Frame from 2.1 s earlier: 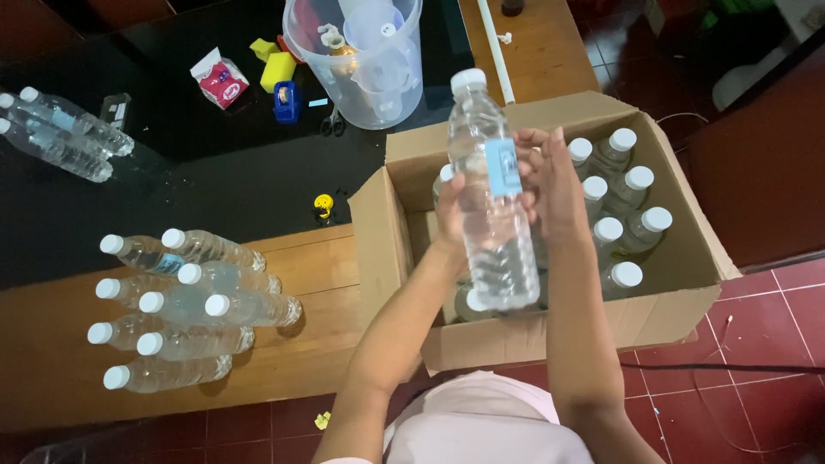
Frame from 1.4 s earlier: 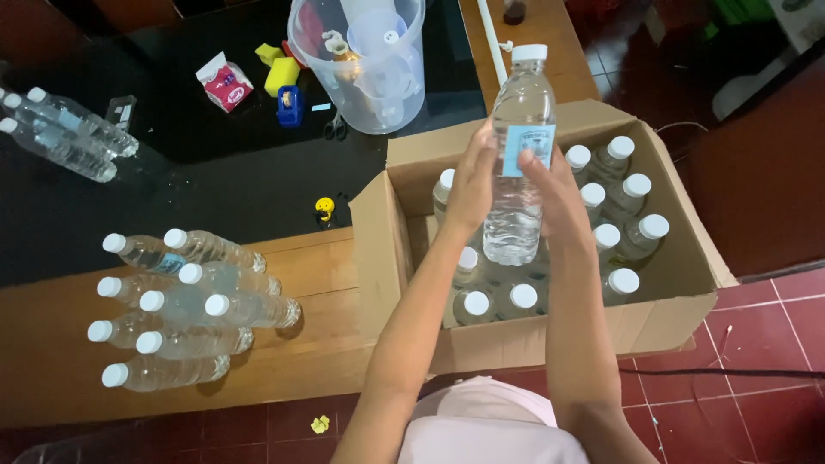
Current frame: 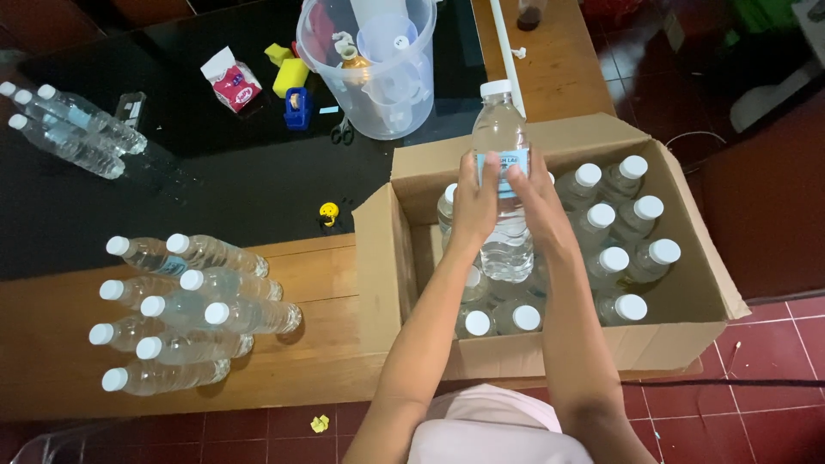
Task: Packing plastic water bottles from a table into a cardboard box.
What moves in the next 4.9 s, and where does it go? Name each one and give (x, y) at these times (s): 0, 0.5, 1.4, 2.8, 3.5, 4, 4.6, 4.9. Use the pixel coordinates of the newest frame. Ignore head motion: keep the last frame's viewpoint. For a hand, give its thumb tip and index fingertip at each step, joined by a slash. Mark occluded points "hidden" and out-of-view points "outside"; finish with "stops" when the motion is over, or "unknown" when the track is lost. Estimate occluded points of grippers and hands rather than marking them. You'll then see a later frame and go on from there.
left hand: (498, 150)/(481, 144) (482, 154)/(486, 147) (480, 152)/(484, 131) (510, 161)/(502, 140) (509, 170)/(505, 150) (474, 165)/(503, 153) (482, 159)/(495, 144) (481, 151)/(485, 141)
right hand: (500, 159)/(515, 127) (522, 144)/(521, 129) (532, 148)/(528, 124) (556, 157)/(534, 145) (526, 166)/(518, 136) (530, 157)/(526, 129) (546, 153)/(520, 136) (533, 149)/(505, 130)

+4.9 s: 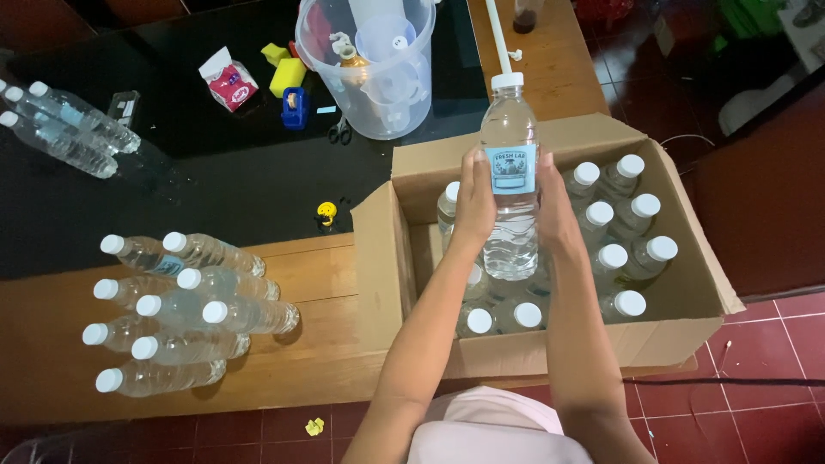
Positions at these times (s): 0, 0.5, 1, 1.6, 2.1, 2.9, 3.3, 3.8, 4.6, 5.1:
left hand: (485, 148)/(487, 138) (504, 149)/(497, 136) (519, 156)/(495, 132) (503, 155)/(492, 133) (487, 154)/(485, 119) (493, 159)/(499, 135) (510, 160)/(505, 138) (483, 163)/(503, 140) (483, 165)/(513, 149) (499, 164)/(510, 151)
right hand: (538, 144)/(509, 127) (534, 146)/(527, 127) (523, 150)/(542, 126) (531, 151)/(529, 128) (538, 139)/(537, 119) (556, 163)/(536, 150) (538, 162)/(525, 138) (544, 168)/(530, 139) (556, 167)/(524, 149) (544, 154)/(527, 132)

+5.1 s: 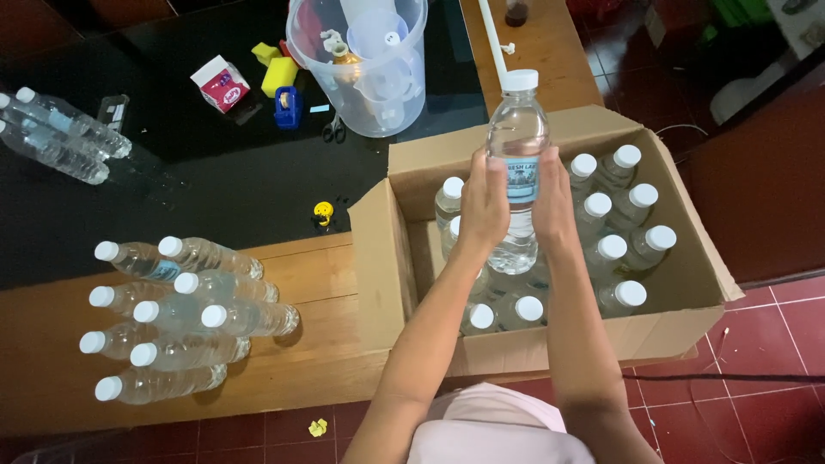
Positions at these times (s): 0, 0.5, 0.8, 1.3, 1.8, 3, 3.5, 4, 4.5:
left hand: (494, 158)/(505, 145) (506, 156)/(501, 144) (482, 154)/(502, 145) (517, 150)/(500, 128) (506, 141)/(492, 128) (507, 152)/(490, 118) (518, 154)/(497, 131) (482, 155)/(497, 130) (510, 157)/(498, 135)
right hand: (539, 147)/(521, 126) (517, 153)/(518, 127) (549, 146)/(518, 138) (514, 145)/(523, 125) (519, 136)/(509, 123) (530, 141)/(525, 121) (511, 150)/(521, 125) (552, 145)/(530, 126) (525, 155)/(525, 118)

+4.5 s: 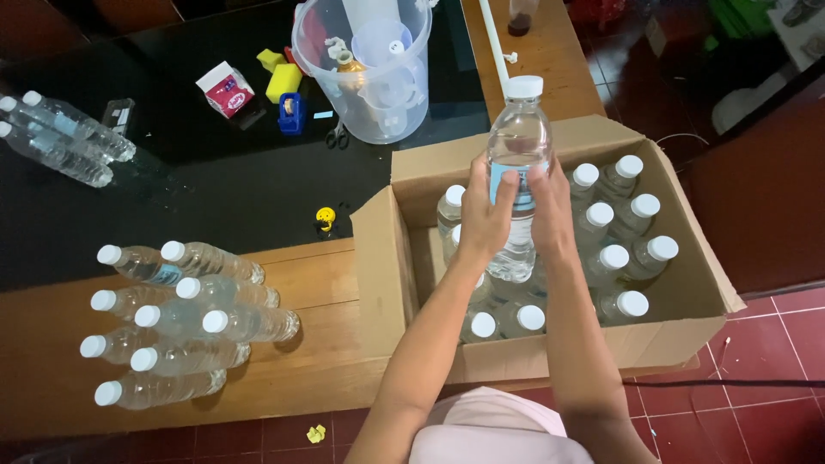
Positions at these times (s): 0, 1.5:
clear water bottle with blue label: (518, 180) (546, 189)
left hand: (514, 168)/(502, 145) (571, 206)/(533, 154)
right hand: (529, 166)/(529, 129) (592, 163)/(552, 165)

